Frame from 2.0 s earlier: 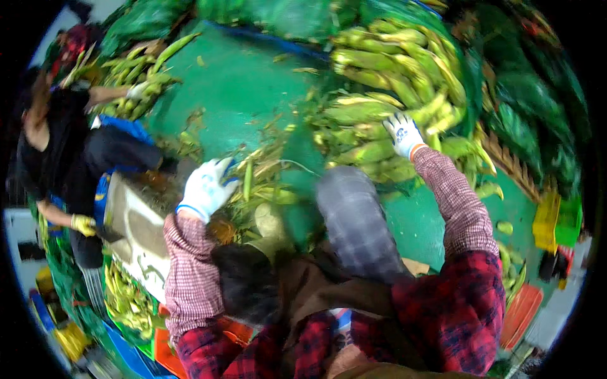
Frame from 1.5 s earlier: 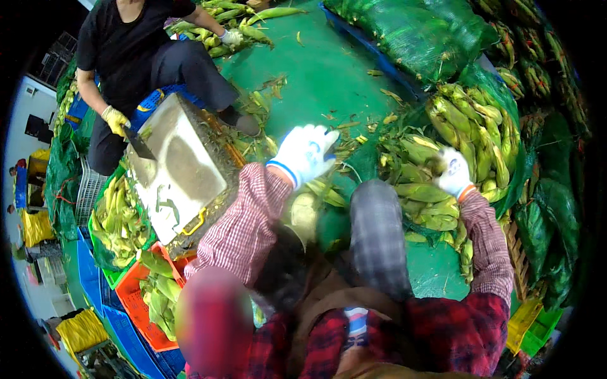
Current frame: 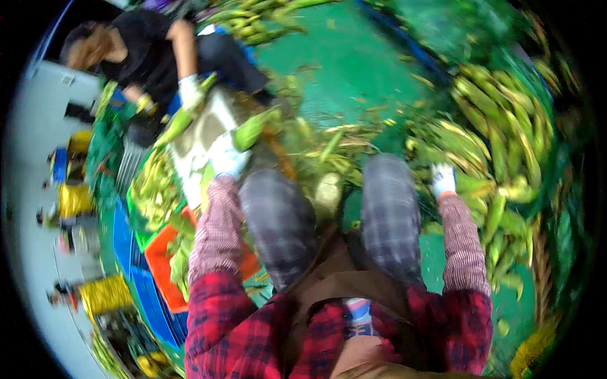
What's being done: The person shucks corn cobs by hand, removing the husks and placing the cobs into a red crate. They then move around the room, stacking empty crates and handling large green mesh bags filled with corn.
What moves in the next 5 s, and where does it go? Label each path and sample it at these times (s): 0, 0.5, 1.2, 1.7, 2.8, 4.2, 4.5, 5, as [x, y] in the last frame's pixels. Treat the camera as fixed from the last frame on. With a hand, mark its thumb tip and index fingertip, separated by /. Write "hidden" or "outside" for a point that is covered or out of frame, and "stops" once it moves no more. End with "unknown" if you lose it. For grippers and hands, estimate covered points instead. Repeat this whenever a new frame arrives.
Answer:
green corn ear with long pale stalk: [237, 140] [231, 162] [243, 148] [190, 169] [167, 131] hidden hidden hidden
green corn ear with yellowish stalk: [441, 161] [466, 163] [427, 144] [425, 146] [356, 127] [191, 126] stops
tapered green corn ear: hidden hidden hidden hidden hidden [442, 194] [432, 173] [442, 167]
trimmed green corn cob: hidden [185, 229] [185, 229] [185, 229] [175, 248] hidden hidden hidden
left hand: [251, 148]/[236, 131] [252, 148]/[240, 132] [253, 155]/[237, 131] [205, 146]/[199, 131] [188, 262]/[173, 260] [228, 166]/[219, 155] [235, 165]/[222, 155] [237, 172]/[225, 160]
right hand: [434, 187]/[438, 167] [488, 143]/[499, 130] [450, 130]/[450, 121] [457, 131]/[458, 127] [406, 112]/[389, 104] [452, 188]/[459, 181] [428, 195]/[425, 178] [445, 183]/[453, 155]

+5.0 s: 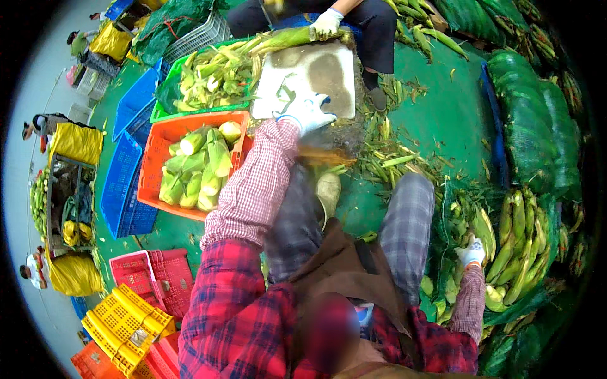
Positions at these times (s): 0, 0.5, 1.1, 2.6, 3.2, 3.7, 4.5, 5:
tapered green corn ear: [467, 237] [475, 178] [342, 35] [342, 35] [342, 35] [342, 35] hidden hidden
light green corn ear: hidden hidden hidden [474, 174] [362, 74] [325, 35] stops
curved green corn ear: hidden hidden [505, 264] [505, 264] [505, 264] [497, 261] [443, 163] [347, 68]
left hand: [336, 117]/[327, 99] [367, 128]/[363, 106] [357, 152]/[359, 138] [415, 139]/[420, 138] [340, 90]/[346, 60] [334, 86]/[328, 57] [417, 123]/[428, 139] [365, 81]/[357, 54]
right hand: [457, 250]/[474, 235] [513, 211]/[517, 196] [406, 91]/[394, 85] [450, 226]/[440, 213] [506, 254]/[501, 245] [506, 276]/[505, 270] [442, 218]/[429, 201] [473, 234]/[472, 231]

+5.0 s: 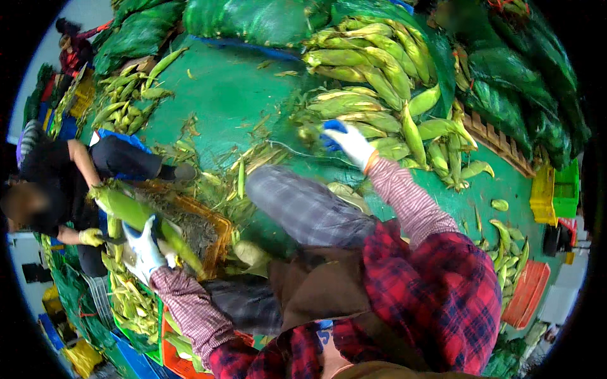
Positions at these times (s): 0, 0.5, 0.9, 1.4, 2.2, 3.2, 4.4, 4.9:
curved green corn ear: [142, 218] [151, 235] [133, 233] [117, 248] stops
long yellow-green corn ear: [391, 149] [391, 149] [377, 145] [386, 124] [174, 265] [159, 233] [160, 255] [159, 253]
green corn ear with pointed pale stalk: hidden hidden hidden hidden hidden [339, 108] [333, 123] [339, 122]
left hand: [150, 219]/[129, 213] [163, 255]/[142, 240] [158, 246]/[132, 241] [166, 233]/[142, 229] [181, 203]/[188, 189] [168, 250]/[145, 238] [168, 244]/[151, 236] [166, 239]/[150, 231]
right hand: [327, 135]/[326, 132] [387, 162]/[388, 146] [386, 173]/[377, 149] [386, 145]/[397, 126] [233, 232]/[205, 236] [347, 119]/[352, 98] [341, 132]/[351, 110] [349, 134]/[355, 108]

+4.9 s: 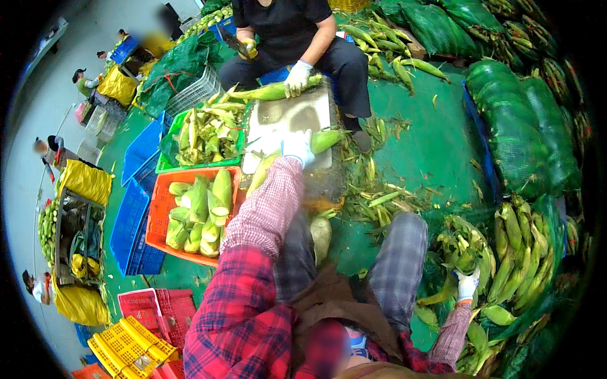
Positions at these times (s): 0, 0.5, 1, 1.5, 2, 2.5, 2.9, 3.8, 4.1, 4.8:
long yellow-green corn ear: [298, 150] [301, 148] [294, 152] [290, 153] [289, 153] [288, 154] [284, 153] [251, 103] stops
green corn ear with pointed pale stalk: [465, 258] [458, 264] [446, 266] [444, 257] [445, 257] [457, 248] [443, 209] [370, 159] [303, 140] [285, 108]
trimmed green corn cob: hidden hidden hidden hidden hidden hidden hidden hidden [201, 187] [185, 187]
left hand: [309, 150]/[307, 131] [317, 148]/[315, 128] [315, 149]/[311, 131] [315, 152]/[311, 132] [315, 151]/[313, 133] [312, 151]/[314, 130] [310, 149]/[314, 131] [355, 178]/[364, 142] [309, 151]/[302, 124] [202, 192]/[209, 179]
right hand: [458, 271]/[479, 264] [457, 276]/[458, 269] [457, 269]/[461, 266] [457, 252]/[469, 258] [457, 251]/[470, 254] [483, 257]/[487, 253] [484, 236]/[489, 223] [415, 185]/[416, 172] [453, 206]/[447, 197] [458, 198]/[452, 191]

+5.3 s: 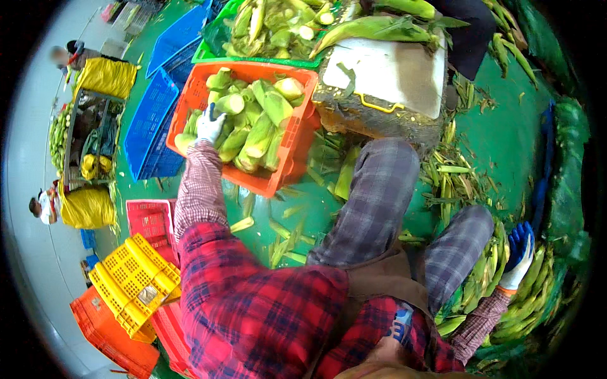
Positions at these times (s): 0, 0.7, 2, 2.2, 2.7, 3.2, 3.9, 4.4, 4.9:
leafy green corn ear: hidden hidden [486, 249] [512, 252] [543, 215] [433, 67] [478, 87] [477, 71] [477, 71]
pale corn ear with long thin stalk: hidden hidden hidden hidden hidden [473, 290] [472, 275] [515, 252] [438, 86]
trimmed green corn cob: [226, 105] [247, 85] hidden hidden hidden hidden hidden hidden hidden
left hand: [221, 117]/[208, 105] [252, 130]/[235, 112] [438, 125]/[450, 106] [473, 161]/[485, 138] [482, 168]/[504, 141] [386, 61]/[389, 34] [446, 103]/[450, 76] [463, 136]/[456, 137] [461, 72]/[465, 84]
right hand: [528, 236]/[525, 222] [500, 283]/[499, 275] [467, 252]/[482, 247] [493, 252]/[508, 254] [513, 201]/[516, 186] [470, 287]/[472, 291] [464, 282]/[474, 281] [497, 267]/[514, 259] [485, 213]/[504, 200]

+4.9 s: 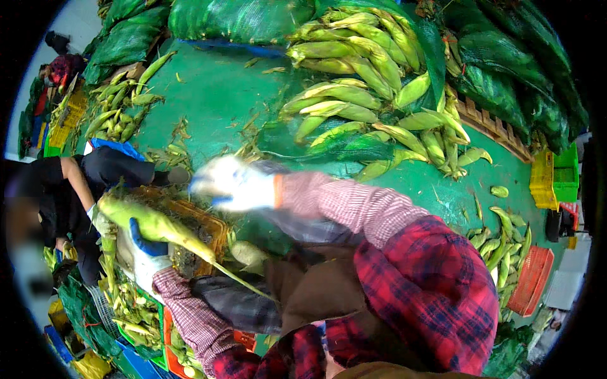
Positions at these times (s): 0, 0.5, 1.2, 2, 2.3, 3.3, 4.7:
pale corn ear with long thin stalk: [152, 225] [129, 221] [129, 243] [118, 244] stops
smooth green corn ear: [377, 170] [377, 170] [347, 165] [182, 182] [164, 198] [149, 235] [129, 273]
pale yellow-green corn ear: [341, 110] [341, 110] [341, 110] [341, 110] [341, 110] [341, 110] [234, 158]
left hand: [130, 224]/[140, 210] [140, 240]/[113, 239] [135, 249]/[117, 250] [205, 205]/[158, 179] [175, 225]/[143, 204] [164, 259]/[145, 252] [143, 234]/[133, 233]
right hand: [219, 203]/[200, 188] [400, 157]/[406, 153] [353, 175]/[351, 162] [228, 141]/[219, 134] [211, 161]/[214, 143] [347, 119]/[346, 96] [270, 152]/[237, 131]

